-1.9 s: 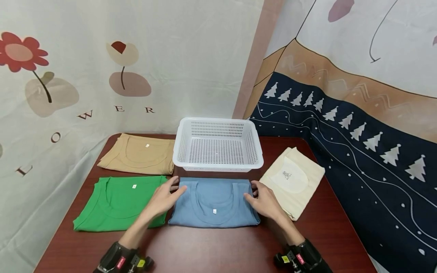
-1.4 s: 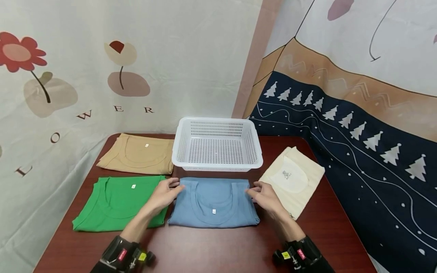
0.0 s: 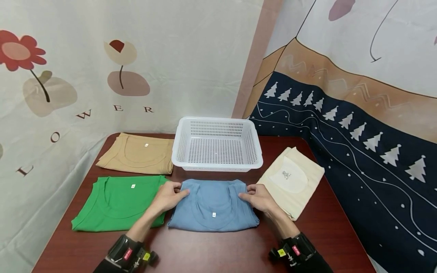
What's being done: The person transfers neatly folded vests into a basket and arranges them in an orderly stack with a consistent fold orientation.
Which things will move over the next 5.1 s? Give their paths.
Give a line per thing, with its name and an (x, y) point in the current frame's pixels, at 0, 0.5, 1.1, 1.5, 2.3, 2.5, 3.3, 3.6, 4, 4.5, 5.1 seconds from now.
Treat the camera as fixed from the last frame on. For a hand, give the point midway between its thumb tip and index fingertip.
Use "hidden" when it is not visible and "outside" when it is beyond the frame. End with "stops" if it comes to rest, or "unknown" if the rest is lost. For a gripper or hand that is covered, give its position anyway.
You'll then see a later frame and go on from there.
folded blue vest: (214, 205) (214, 204) (214, 204) (215, 201) (216, 188) (217, 183) (218, 159) (218, 151) (219, 145) (218, 139) (217, 137)
left hand: (184, 195) (187, 194) (187, 193) (185, 190) (182, 171) (182, 166) (186, 142) (187, 135) (188, 131) (189, 126) (190, 123)
right hand: (242, 195) (244, 197) (247, 196) (249, 193) (252, 177) (253, 173) (254, 151) (254, 144) (253, 138) (250, 132) (247, 129)

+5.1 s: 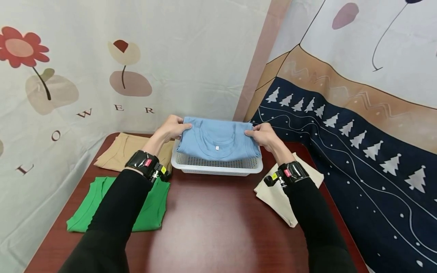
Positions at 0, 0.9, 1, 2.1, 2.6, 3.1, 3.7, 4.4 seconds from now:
folded blue vest: (218, 140) (217, 145) (216, 146) (217, 151) stops
left hand: (191, 125) (193, 133) (193, 133) (193, 137) (193, 138) (194, 141) (199, 145) (202, 142)
right hand: (249, 133) (245, 138) (245, 138) (243, 144) (243, 144) (241, 144) (238, 146) (234, 146)

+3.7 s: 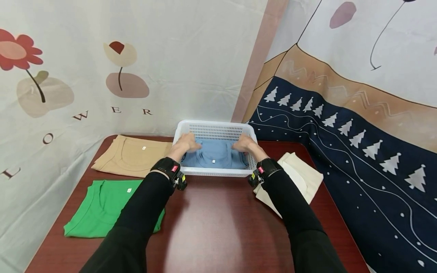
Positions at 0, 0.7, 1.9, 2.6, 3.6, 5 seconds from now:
left hand: (197, 146) (200, 143) (203, 140) (190, 149) (152, 166) (102, 182)
right hand: (236, 147) (233, 147) (229, 143) (223, 151) (196, 173) (159, 199)

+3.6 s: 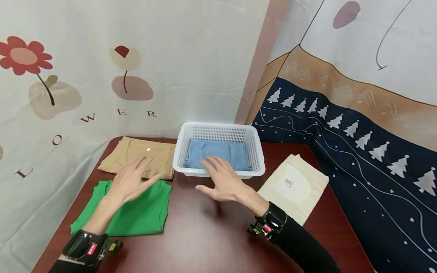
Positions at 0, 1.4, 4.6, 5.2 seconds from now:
left hand: (156, 167) (107, 182) unknown
right hand: (198, 174) (162, 199) (156, 207) (163, 208)

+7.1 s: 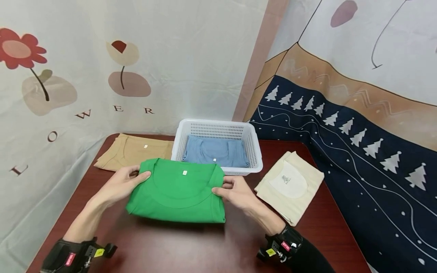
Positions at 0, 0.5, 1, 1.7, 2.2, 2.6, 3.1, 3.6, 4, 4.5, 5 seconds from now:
folded green vest: (179, 190) (193, 181) (205, 168) (210, 151) (212, 142) (213, 139) (217, 139) (217, 143) (217, 145) (216, 147) (215, 149)
left hand: (150, 174) (164, 165) (175, 152) (180, 139) (180, 130) (184, 127) (188, 127) (192, 130) (194, 132) (196, 133) (196, 136)
right hand: (212, 190) (226, 179) (237, 167) (242, 150) (244, 140) (243, 136) (246, 136) (246, 140) (245, 142) stops

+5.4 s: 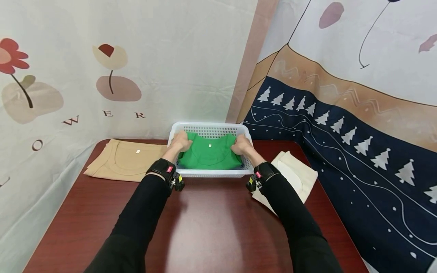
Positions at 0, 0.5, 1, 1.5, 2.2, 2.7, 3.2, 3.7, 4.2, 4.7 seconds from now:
left hand: (189, 143) (187, 148) (186, 149) (190, 148) (195, 146) (194, 134) (197, 136) (201, 141) (217, 150) (246, 165)
right hand: (238, 147) (237, 148) (237, 148) (235, 148) (230, 146) (233, 139) (234, 140) (238, 146) (252, 153) (275, 154)

